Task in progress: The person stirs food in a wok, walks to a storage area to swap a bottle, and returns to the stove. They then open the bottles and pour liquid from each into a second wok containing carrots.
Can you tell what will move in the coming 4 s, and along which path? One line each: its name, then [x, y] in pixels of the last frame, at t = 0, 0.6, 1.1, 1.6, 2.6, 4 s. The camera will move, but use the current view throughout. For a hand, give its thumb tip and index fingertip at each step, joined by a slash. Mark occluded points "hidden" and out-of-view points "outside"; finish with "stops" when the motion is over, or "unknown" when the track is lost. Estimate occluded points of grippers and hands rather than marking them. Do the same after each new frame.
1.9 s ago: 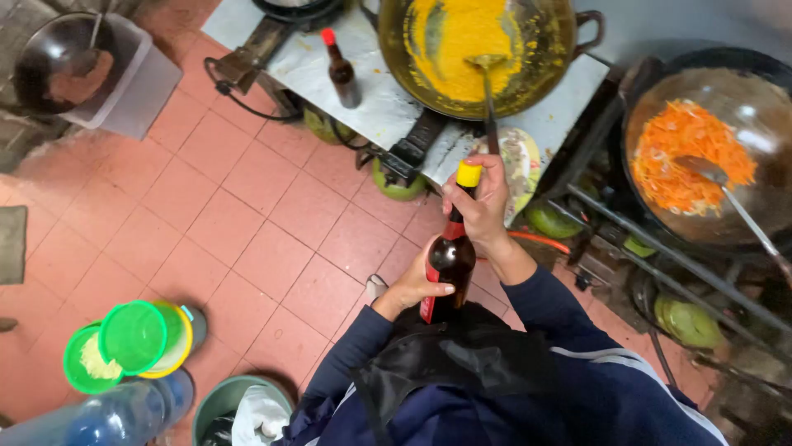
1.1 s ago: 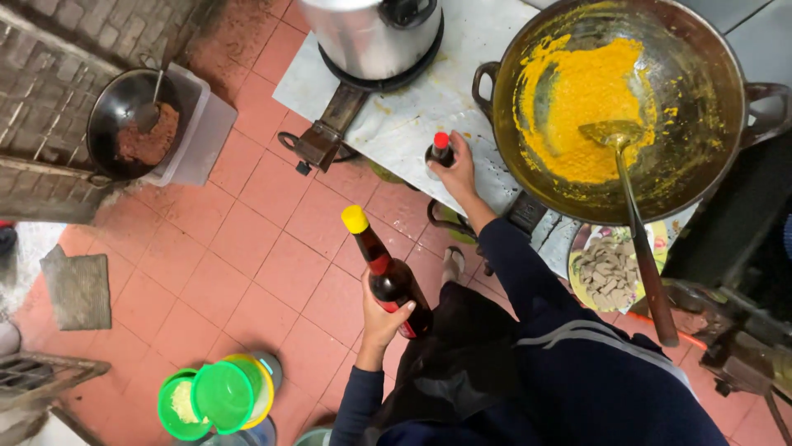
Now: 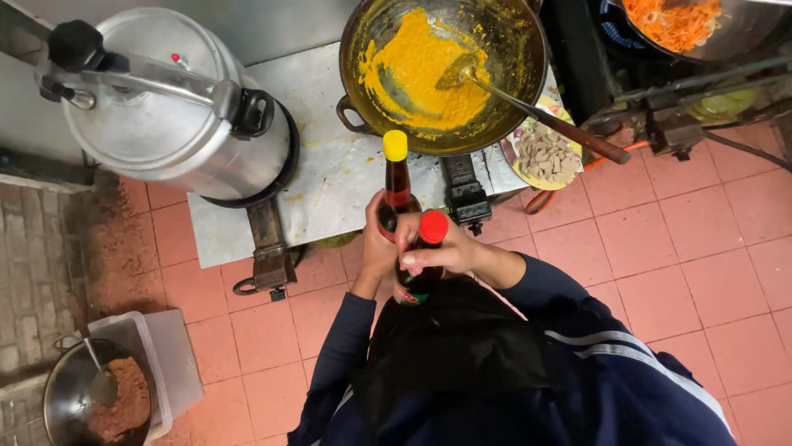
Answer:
dark sauce bottle with yellow cap: [397, 207] [331, 264] [337, 282] [350, 245] [405, 208] [366, 227]
brown bottle with red cap and green label: [420, 266] [402, 202] [369, 178] stops
metal spatula with dark wooden handle: [526, 108] [526, 108] [526, 108] [523, 101] [492, 55] [493, 110]
left hand: [420, 231]/[381, 190] [365, 263]/[308, 258] [371, 280]/[317, 277] [384, 250]/[329, 237] [441, 216]/[385, 204] [399, 236]/[342, 221]
right hand: [406, 260]/[407, 252] [385, 191]/[396, 194] [356, 185]/[360, 173] [538, 129]/[541, 95] [525, 81]/[507, 55] [533, 132]/[517, 110]

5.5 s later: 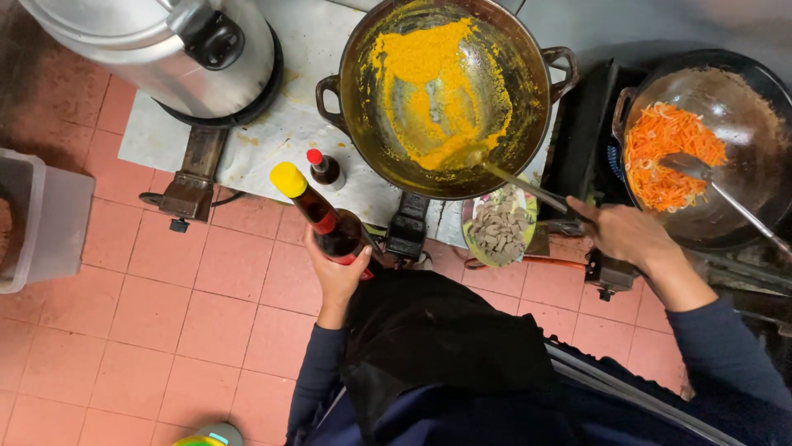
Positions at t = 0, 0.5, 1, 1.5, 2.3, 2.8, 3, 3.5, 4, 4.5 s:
dark sauce bottle with yellow cap: [334, 230] [332, 214] [332, 214] [327, 219] [337, 215] [342, 210] [339, 213] [338, 211] [328, 211] [315, 222]
metal spatula with dark wooden handle: [544, 196] [482, 188] [519, 153] [567, 53] [560, 20] [580, 8] [559, 32] [571, 68] [573, 124] [499, 160]
left hand: [370, 248]/[315, 218] [366, 235]/[313, 199] [364, 234]/[313, 198] [361, 238]/[308, 208] [373, 228]/[316, 205] [375, 225]/[319, 198] [374, 226]/[318, 201] [374, 225]/[317, 200] [364, 230]/[308, 198] [350, 239]/[296, 207]
right hand: [587, 231]/[569, 196] [508, 223]/[504, 197] [558, 181]/[547, 157] [593, 71]/[603, 63] [586, 16]/[564, 8] [598, 7]/[596, 9] [575, 26]/[590, 29] [599, 57]/[600, 54] [594, 125]/[591, 118] [520, 166]/[514, 159]

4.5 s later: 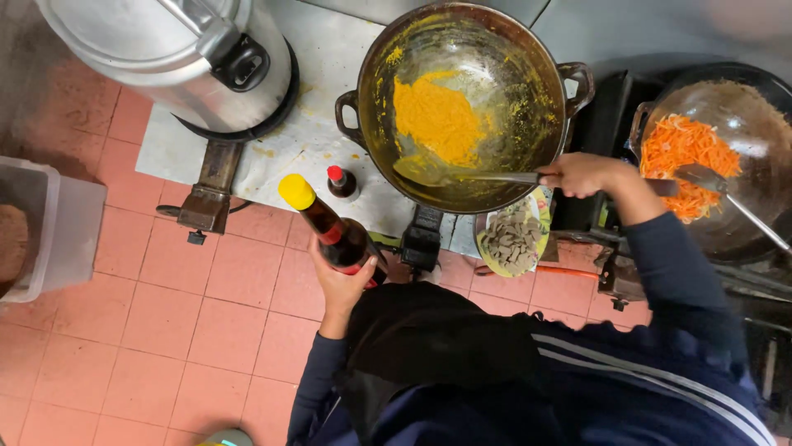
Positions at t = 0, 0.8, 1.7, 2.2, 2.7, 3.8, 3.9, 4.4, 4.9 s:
dark sauce bottle with yellow cap: [340, 242] [328, 250] [346, 234] [350, 234] [348, 239] [258, 232] [246, 232] [336, 222] [550, 394]
brown bottle with red cap and green label: [342, 183] [342, 183] [342, 183] [342, 183] [342, 183] [342, 183] [338, 184] [402, 275] outside
metal spatula with dark wooden handle: [520, 177] [588, 155] [496, 146] [532, 174] [529, 183] stops
left hand: [375, 259]/[321, 227] [364, 267]/[310, 237] [379, 256]/[325, 219] [383, 255]/[332, 219] [382, 257]/[328, 224] [288, 252]/[238, 216] [274, 251]/[227, 212] [346, 252]/[335, 197] [531, 420]/[568, 378]
right hand: [538, 181]/[531, 174] [597, 159]/[600, 150] [508, 159]/[513, 156] [548, 207]/[548, 182] [544, 207]/[536, 187] [332, 203]/[352, 167] [322, 187]/[335, 162] [401, 258]/[408, 262] outside

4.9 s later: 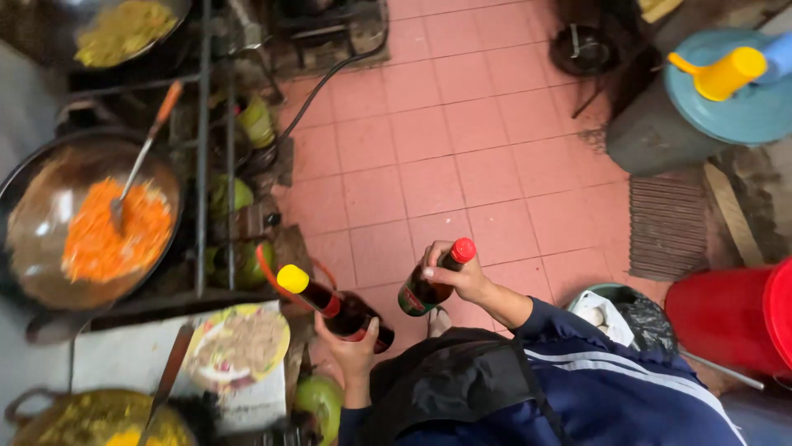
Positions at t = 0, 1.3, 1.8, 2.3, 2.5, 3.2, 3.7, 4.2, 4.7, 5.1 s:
dark sauce bottle with yellow cap: [343, 313] outside outside outside outside outside outside outside outside outside
brown bottle with red cap and green label: [431, 285] outside outside outside outside outside outside outside outside outside
left hand: [376, 319]/[321, 304] outside outside outside outside outside outside outside outside outside
right hand: [426, 272]/[434, 270] outside outside outside outside outside outside outside outside outside

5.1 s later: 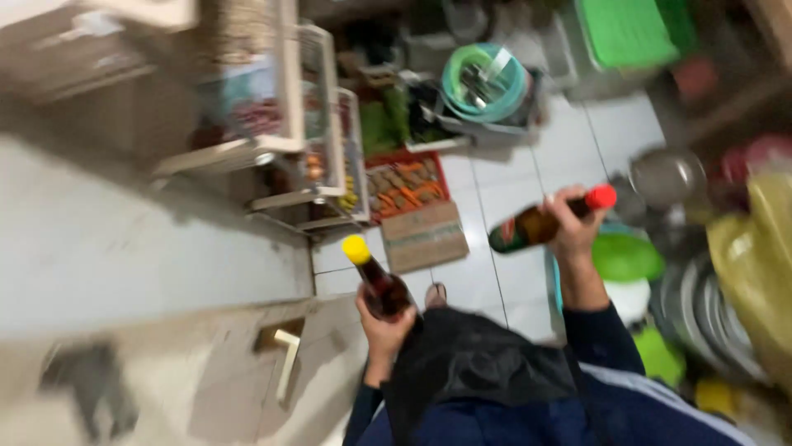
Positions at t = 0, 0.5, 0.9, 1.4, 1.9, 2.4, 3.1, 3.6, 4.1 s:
dark sauce bottle with yellow cap: [384, 291] [492, 101] outside outside outside outside outside stops
brown bottle with red cap and green label: [541, 224] [662, 152] [703, 32] outside outside outside outside stops
left hand: [413, 317]/[368, 289] [498, 146]/[461, 109] [579, 43]/[538, 11] outside outside outside outside outside outside
right hand: [549, 199]/[559, 203] [671, 131]/[678, 137] [703, 15]/[711, 20] outside outside outside outside outside unknown

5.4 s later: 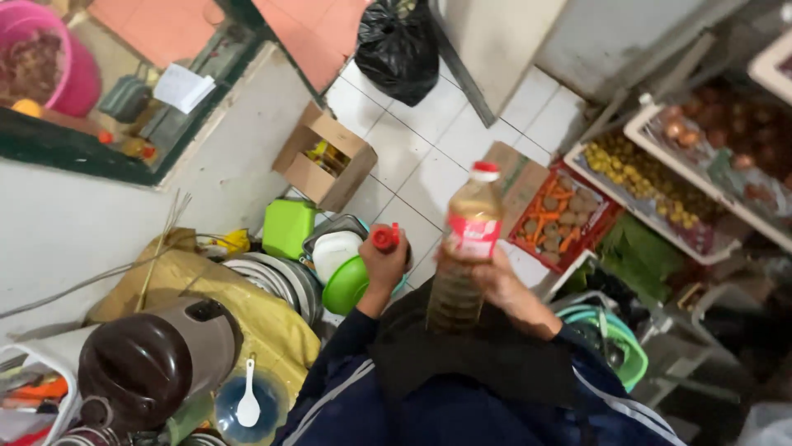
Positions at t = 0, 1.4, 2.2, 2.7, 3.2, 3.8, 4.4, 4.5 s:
small dark bottle with red flip-top cap: [389, 245] outside outside outside outside outside outside outside
large clear plastic bottle of amber liquid with red cap: [465, 254] outside outside outside outside outside outside outside
left hand: [403, 229]/[394, 235] outside outside outside outside outside outside outside
right hand: [487, 270]/[471, 232] outside outside outside outside outside outside outside

